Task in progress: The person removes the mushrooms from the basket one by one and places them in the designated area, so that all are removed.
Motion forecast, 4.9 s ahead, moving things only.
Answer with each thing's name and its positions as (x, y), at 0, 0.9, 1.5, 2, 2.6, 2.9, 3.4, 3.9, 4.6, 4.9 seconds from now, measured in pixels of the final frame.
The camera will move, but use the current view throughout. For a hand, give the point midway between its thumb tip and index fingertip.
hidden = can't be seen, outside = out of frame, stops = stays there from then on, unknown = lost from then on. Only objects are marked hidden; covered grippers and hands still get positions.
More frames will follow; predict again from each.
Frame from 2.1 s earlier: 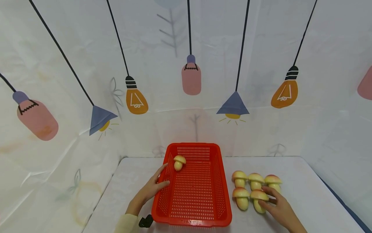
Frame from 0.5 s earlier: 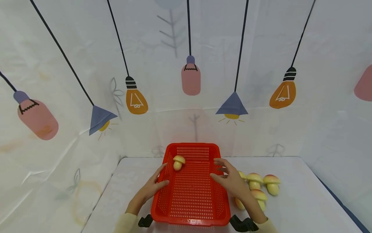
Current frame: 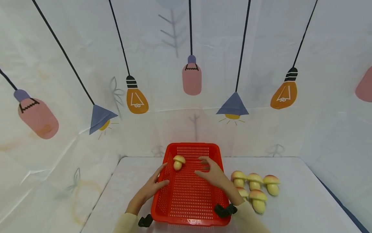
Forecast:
cream toy mushroom with reddish cap: (178, 162) (178, 162) (178, 162) (178, 163) (178, 170) (177, 173) (177, 175) (177, 178) (178, 178) (180, 176)
right hand: (196, 166) (182, 165) (180, 166) (182, 164) (181, 167) (178, 171) (176, 172) (174, 178) (175, 177) (177, 175)

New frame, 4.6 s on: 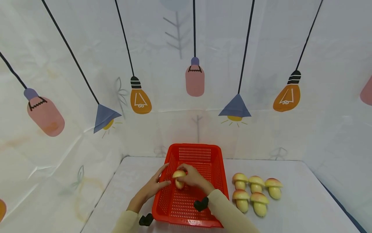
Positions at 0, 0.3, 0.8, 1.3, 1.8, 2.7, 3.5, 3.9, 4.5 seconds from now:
cream toy mushroom with reddish cap: (180, 179) (182, 176) (184, 174) (190, 169) (209, 163) (232, 167) (250, 178) (261, 185) (275, 192)
right hand: (177, 177) (178, 175) (181, 171) (189, 166) (208, 160) (232, 164) (250, 176) (263, 183) (276, 190)

